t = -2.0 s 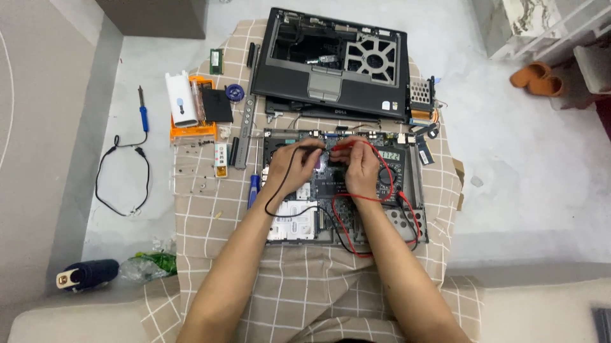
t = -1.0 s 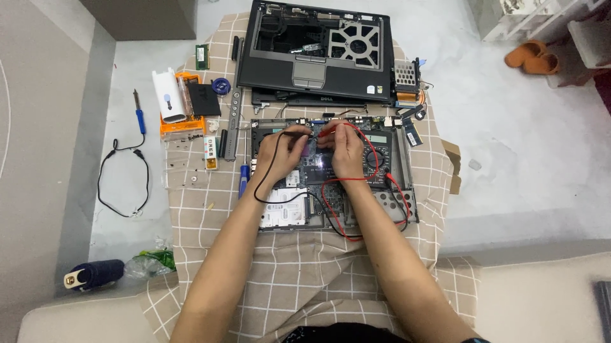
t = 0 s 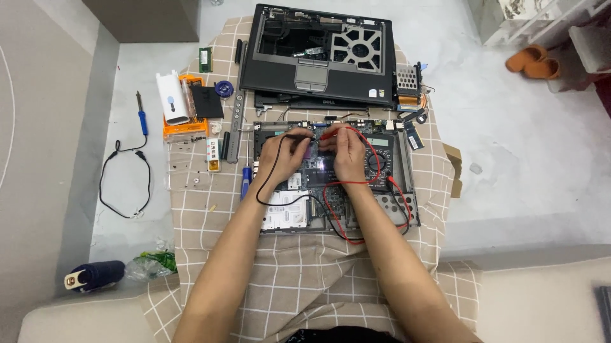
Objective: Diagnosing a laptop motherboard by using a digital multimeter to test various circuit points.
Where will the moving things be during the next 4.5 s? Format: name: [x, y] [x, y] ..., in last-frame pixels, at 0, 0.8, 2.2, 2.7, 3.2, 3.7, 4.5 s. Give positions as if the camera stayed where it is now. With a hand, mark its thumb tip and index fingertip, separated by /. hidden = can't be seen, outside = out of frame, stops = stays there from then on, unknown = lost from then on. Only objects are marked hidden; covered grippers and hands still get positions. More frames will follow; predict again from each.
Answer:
black multimeter probe: [299, 136] [264, 130] [301, 121] stops
left hand: [307, 138]/[313, 135] [275, 127]/[285, 122] [313, 124]/[311, 126] stops

